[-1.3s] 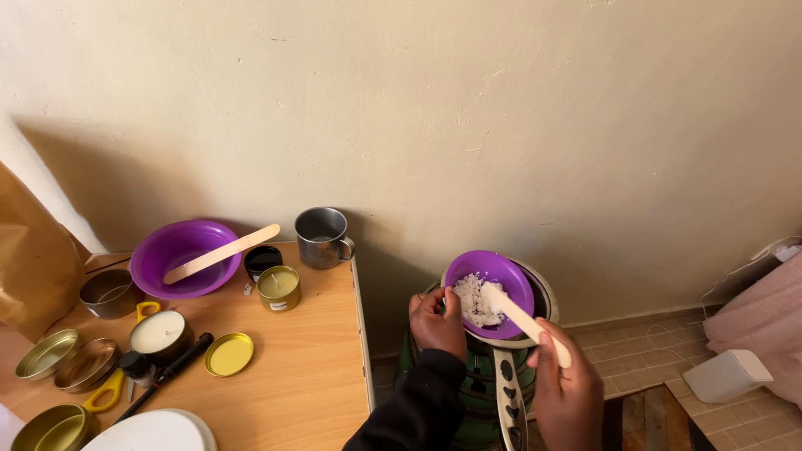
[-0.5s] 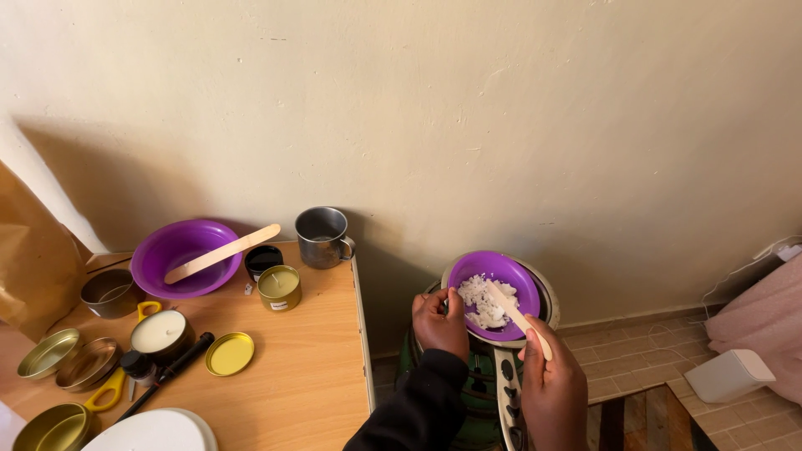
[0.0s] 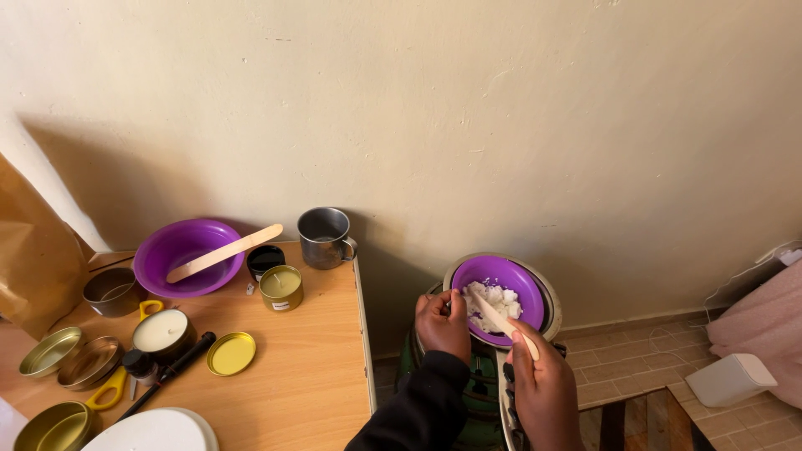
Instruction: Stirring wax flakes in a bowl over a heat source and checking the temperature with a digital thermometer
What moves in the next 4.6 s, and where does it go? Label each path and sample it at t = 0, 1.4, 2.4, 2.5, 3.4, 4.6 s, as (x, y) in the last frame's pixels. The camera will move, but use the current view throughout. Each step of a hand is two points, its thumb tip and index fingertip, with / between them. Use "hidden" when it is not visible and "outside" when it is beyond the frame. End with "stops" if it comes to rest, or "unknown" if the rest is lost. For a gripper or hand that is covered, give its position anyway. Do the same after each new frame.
wooden stirring stick: (505, 324) (544, 346) (518, 322) (516, 319) (547, 329) (539, 323)
right hand: (517, 341)/(507, 323) (568, 356)/(554, 344) (540, 338)/(527, 321) (541, 337)/(530, 320) (562, 341)/(555, 328) (560, 335)/(555, 316)

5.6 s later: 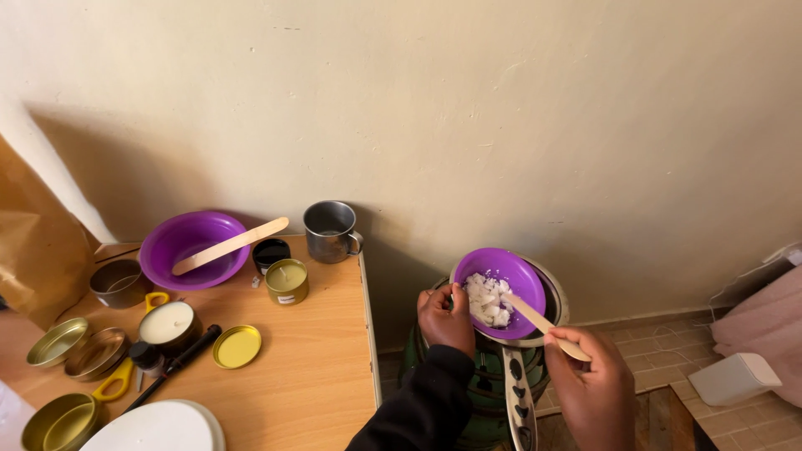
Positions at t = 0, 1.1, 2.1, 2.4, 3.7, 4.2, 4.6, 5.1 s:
wooden stirring stick: (548, 327) (545, 325) (535, 337) (536, 334) (495, 336) (494, 328) (498, 327) (498, 300)
right hand: (550, 343)/(548, 335) (559, 333)/(561, 332) (549, 338)/(550, 352) (544, 336)/(550, 345) (499, 374)/(490, 345) (498, 384)/(492, 351) (486, 383)/(493, 333) (496, 341)/(490, 323)

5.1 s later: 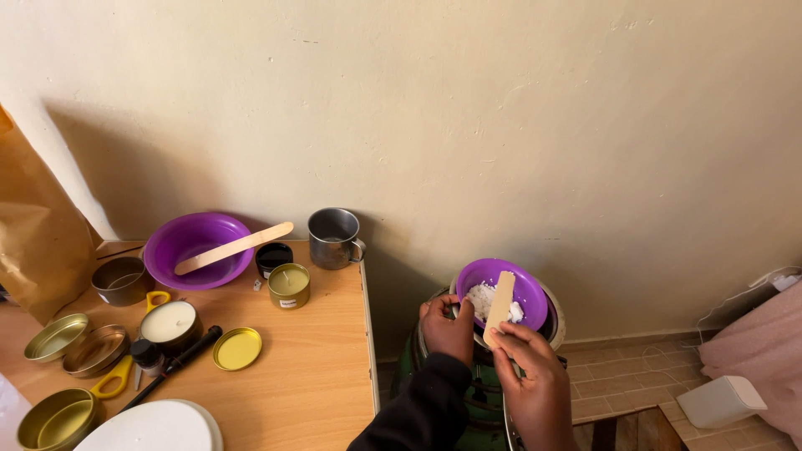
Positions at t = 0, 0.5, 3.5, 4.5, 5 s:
wooden stirring stick: (499, 311) (486, 328) (495, 335) stops
digital probe thermometer: (194, 352) (194, 352) (194, 352) (212, 346) (212, 326)
left hand: (465, 302)/(462, 302) (466, 304)/(456, 298) (181, 370)/(136, 336) (179, 372)/(156, 352) (192, 359)/(147, 356)
right hand: (498, 350)/(492, 332) (485, 369)/(480, 346) unknown

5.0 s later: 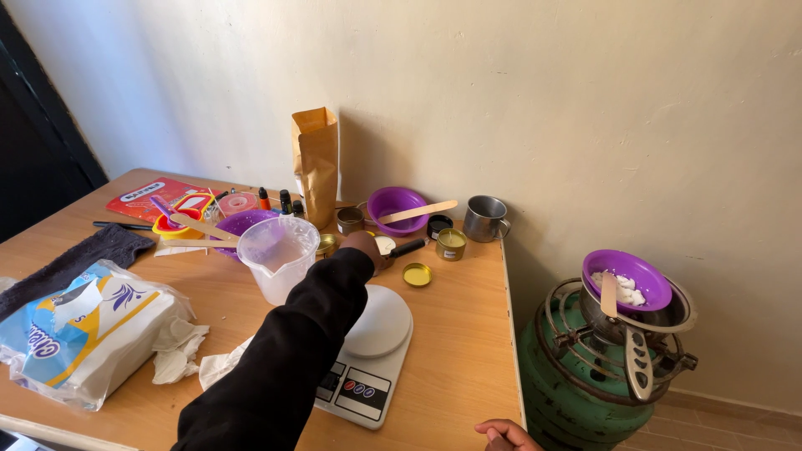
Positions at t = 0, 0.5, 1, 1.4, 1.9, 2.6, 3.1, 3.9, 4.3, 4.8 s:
digital probe thermometer: (405, 248) (480, 295) (528, 441) (554, 438) (596, 434) (597, 434) (646, 448) (781, 382) (747, 359) (758, 349)
black thermometer probe cover: hidden (432, 292) (463, 411) (439, 415) (453, 393) (406, 376) (405, 388) hidden hidden hidden
left hand: (393, 264)/(367, 259) (433, 299)/(440, 295) (485, 422)/(488, 421) (461, 420)/(468, 418) (451, 412)/(466, 416) (405, 422)/(405, 424) (540, 434)/(538, 421) (570, 295)/(576, 307) (572, 286)/(579, 295) (596, 287)/(600, 313)

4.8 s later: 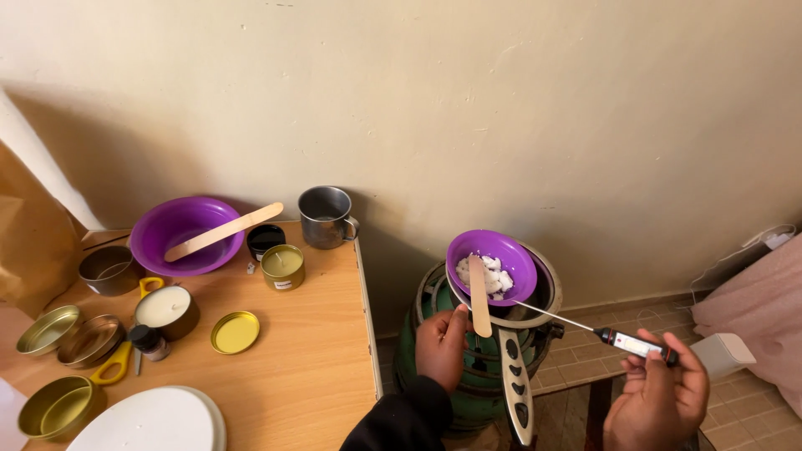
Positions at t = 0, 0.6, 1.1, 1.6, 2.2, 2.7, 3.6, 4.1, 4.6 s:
digital probe thermometer: (622, 341) (604, 326) (568, 316) (565, 319) (567, 324) (560, 326) (555, 314) (555, 316) (548, 314)
left hand: (461, 307)/(469, 340) (470, 313)/(465, 353) (479, 320)/(472, 343) (454, 308)/(471, 331) (482, 351)/(488, 354) (514, 364)/(541, 373) (536, 362)/(528, 384) stops
right hand: (653, 350)/(669, 339) (628, 330)/(643, 314) (586, 320)/(599, 304) (582, 324)/(591, 307) (584, 329)/(591, 309) (577, 328)/(585, 308) (571, 320)/(585, 307) (571, 322)/(586, 312) (564, 322)/(580, 311)

